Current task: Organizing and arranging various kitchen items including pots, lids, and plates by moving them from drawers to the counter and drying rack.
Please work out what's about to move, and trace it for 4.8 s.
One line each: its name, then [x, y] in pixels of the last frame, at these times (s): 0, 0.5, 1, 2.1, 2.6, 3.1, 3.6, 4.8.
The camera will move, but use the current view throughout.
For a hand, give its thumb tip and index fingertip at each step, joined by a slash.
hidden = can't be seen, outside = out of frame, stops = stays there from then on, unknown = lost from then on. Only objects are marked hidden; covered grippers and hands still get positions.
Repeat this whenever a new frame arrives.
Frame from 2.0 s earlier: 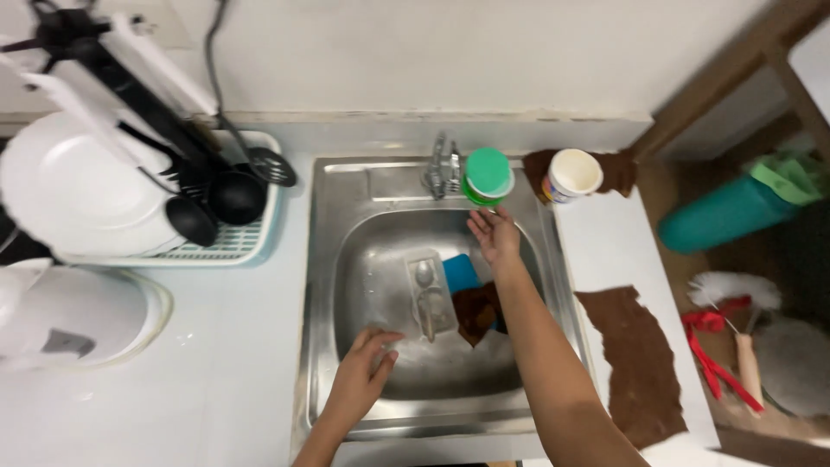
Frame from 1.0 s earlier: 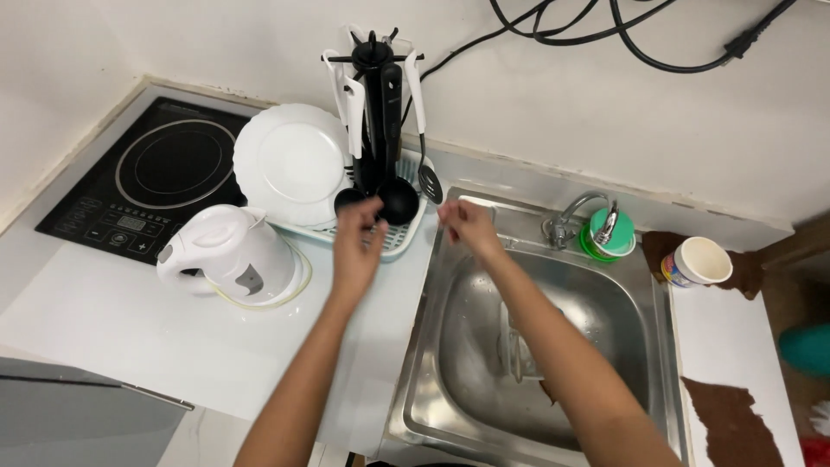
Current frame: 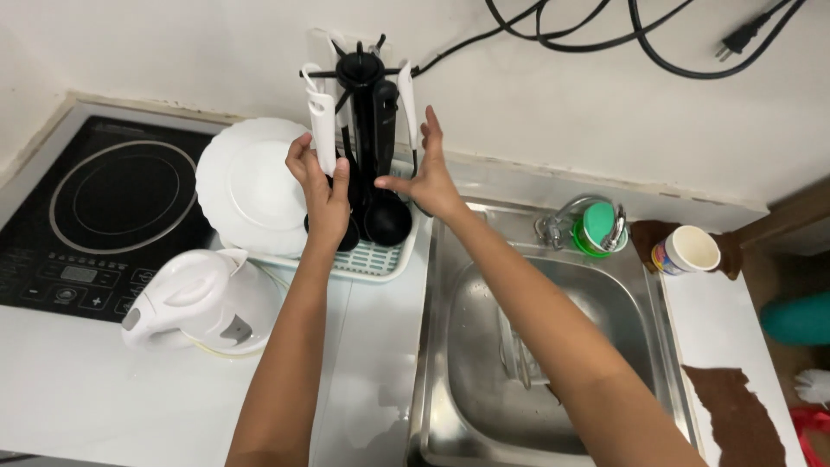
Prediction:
white scalloped plate: [259, 185] [259, 185] [259, 185] [259, 185] [277, 182] [274, 182] [273, 178] [76, 333]
black utensil stand with hanging utensils: [364, 143] [364, 134] [363, 137] [363, 137] [377, 160] stops
left hand: [344, 157]/[328, 152] [337, 128]/[316, 134] [346, 129]/[321, 95] [352, 197]/[308, 159] [224, 151]/[209, 140] [228, 174]/[209, 173] [228, 157]/[217, 156] outside
right hand: [372, 181]/[428, 110] [363, 157]/[409, 97] [355, 142]/[387, 106] [356, 185]/[422, 122] [426, 263]/[426, 262] [288, 260]/[290, 237] [280, 240]/[303, 220] [394, 324]/[340, 361]

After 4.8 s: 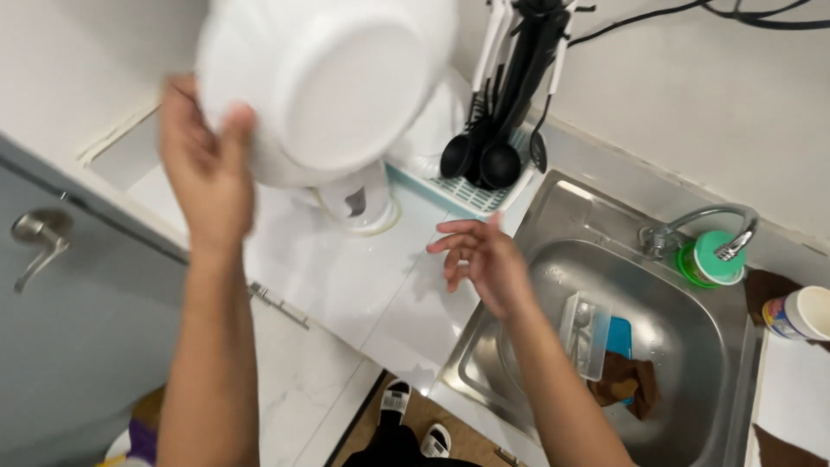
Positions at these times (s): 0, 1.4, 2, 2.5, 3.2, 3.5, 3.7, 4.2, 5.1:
white scalloped plate: [331, 75] [499, 346] [423, 312] [352, 293] [200, 305] [197, 287] [177, 273] [192, 271] [225, 271]
kitchen drawer with wooden front: [279, 305] [260, 299] [210, 320] [182, 359] [185, 359] [179, 350] stops
left hand: [237, 106]/[219, 101] [252, 278]/[247, 266] [188, 316]/[194, 310] [157, 352]/[167, 350] [124, 347]/[136, 346] [82, 305]/[82, 284] [126, 268]/[148, 268] [156, 271]/[165, 266] [197, 276]/[198, 271]
right hand: [495, 212]/[437, 231] [476, 414]/[442, 415] [404, 362]/[407, 362] [324, 355]/[359, 336] [222, 349]/[202, 309] [220, 331]/[201, 284] [197, 307]/[184, 277] [268, 315]/[285, 292] [284, 304]/[296, 304]

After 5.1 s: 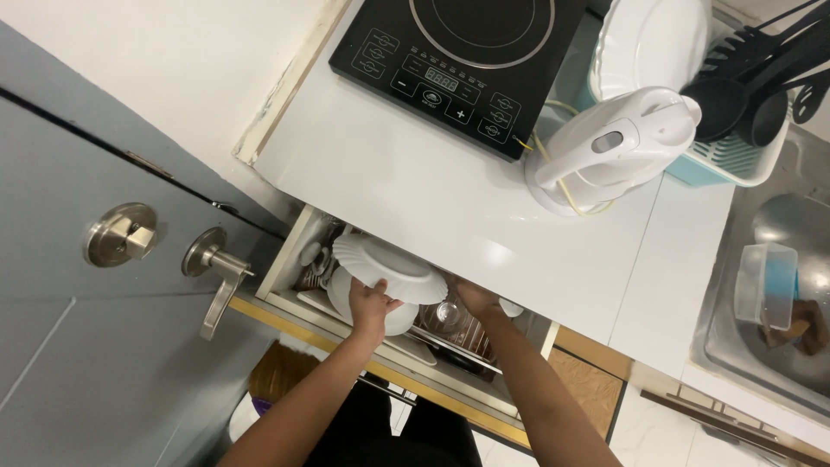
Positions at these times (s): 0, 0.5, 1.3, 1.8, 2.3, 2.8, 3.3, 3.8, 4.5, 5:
white scalloped plate: [390, 269] [388, 273] [384, 288] [390, 289] [387, 295] stops
white electric kettle: [610, 149] [610, 149] [610, 149] [610, 149] [610, 149] [604, 158] [596, 182] [589, 200] [476, 223] [380, 149]
left hand: [379, 285]/[367, 275] [380, 288]/[367, 281] [356, 305]/[324, 301] [405, 323]/[403, 289] [527, 248]/[522, 267] [590, 185]/[576, 158] [587, 201]/[569, 173] [579, 222]/[557, 190] [450, 255]/[442, 239] [340, 173]/[327, 152]
right hand: [457, 294]/[462, 291] [477, 302]/[480, 300] [429, 329]/[434, 312] [464, 360]/[461, 358] [704, 213]/[701, 208] [623, 201]/[691, 147] [595, 226]/[673, 193] [585, 248]/[660, 200] [496, 273]/[550, 215] [382, 201]/[449, 145]

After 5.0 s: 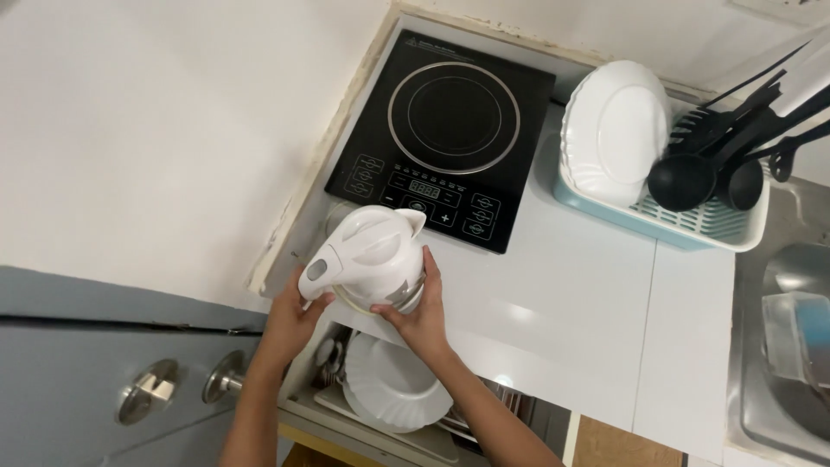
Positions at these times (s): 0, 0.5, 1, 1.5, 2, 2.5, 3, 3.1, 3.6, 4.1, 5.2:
white scalloped plate: [617, 132] [617, 132] [617, 132] [617, 132] [616, 133] [625, 128] [626, 79] [620, 93] [573, 439] [432, 456] [414, 361]
left hand: [332, 293]/[321, 273] [313, 258]/[304, 241] [324, 264]/[300, 226] [621, 205]/[631, 174] [601, 135]/[587, 101] [630, 102]/[613, 92] [627, 65]/[609, 55] [614, 86]/[594, 77] [502, 435]/[490, 392] outside/[368, 452] [386, 347]/[369, 343]
right hand: [373, 310]/[430, 250] [356, 300]/[425, 260] [417, 320]/[461, 280] [607, 289]/[619, 268] [622, 197]/[642, 182] [639, 195]/[659, 178] [629, 201]/[679, 169] [639, 211]/[722, 170] outside outside [442, 392]/[418, 357]

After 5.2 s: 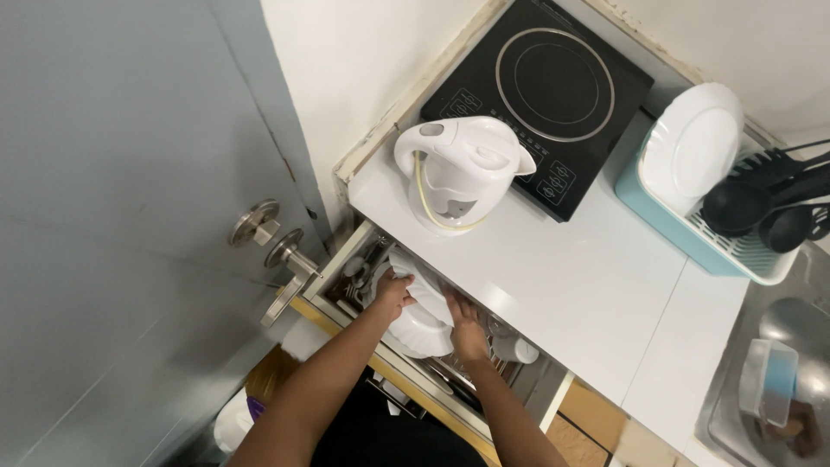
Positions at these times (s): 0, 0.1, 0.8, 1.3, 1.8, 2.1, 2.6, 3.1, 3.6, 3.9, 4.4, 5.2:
white scalloped plate: [421, 301] [420, 302] [419, 296] [430, 316] stops
white scalloped plate: [694, 145] [694, 145] [694, 145] [694, 145] [691, 144] [716, 143] [744, 138] [752, 126] outside [802, 319] [510, 429] [428, 313]
left hand: [413, 274]/[392, 269] [412, 276]/[391, 271] [396, 306]/[377, 287] [503, 316]/[503, 294] [655, 127]/[629, 108] [687, 120]/[673, 113] [716, 115]/[699, 102] [752, 101]/[730, 82] outside outside/[783, 320] [504, 440]/[470, 417] [419, 305]/[404, 296]
right hand: [458, 326]/[446, 289] [459, 329]/[447, 292] [458, 360]/[462, 322] [543, 349]/[536, 336] [628, 349]/[622, 336] [666, 325]/[658, 314] [677, 192]/[726, 168] [669, 188]/[740, 157] [788, 213]/outside [728, 378]/[812, 367] [562, 461]/[539, 406] [475, 344]/[462, 310]

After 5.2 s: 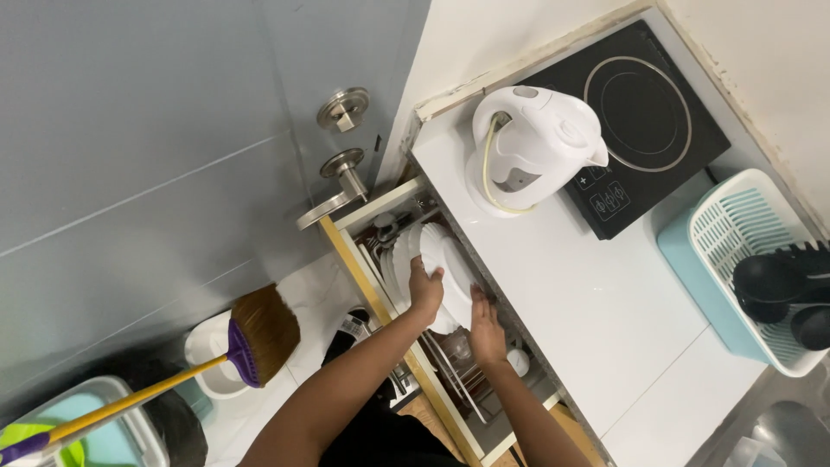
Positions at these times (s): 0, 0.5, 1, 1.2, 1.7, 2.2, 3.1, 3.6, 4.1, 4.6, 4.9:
white scalloped plate: [447, 275] [444, 262] [448, 262] [473, 265] [524, 266] [524, 266] [524, 266] [524, 266] hidden hidden hidden
kitchen drawer with wooden front: [399, 344] [399, 344] [399, 344] [399, 344] [398, 352] [395, 350] [424, 330] [459, 306] [481, 293] [484, 296] [486, 299]
left hand: [437, 269]/[425, 259] [440, 254]/[425, 242] [437, 273]/[425, 250] [435, 289]/[445, 265] [427, 378]/[434, 352] [410, 370]/[442, 350] [438, 349]/[458, 335] [483, 334]/[517, 321] [498, 303]/[523, 313] [503, 296]/[523, 312] [503, 299]/[521, 309]
right hand: [475, 329]/[474, 292] [468, 309]/[471, 278] [458, 312]/[467, 277] [465, 320]/[469, 280] [451, 339]/[457, 314] [437, 357]/[451, 340] [453, 351]/[473, 323] [479, 328]/[517, 305] [506, 311]/[529, 295] [520, 311]/[532, 292] [522, 313]/[532, 294]

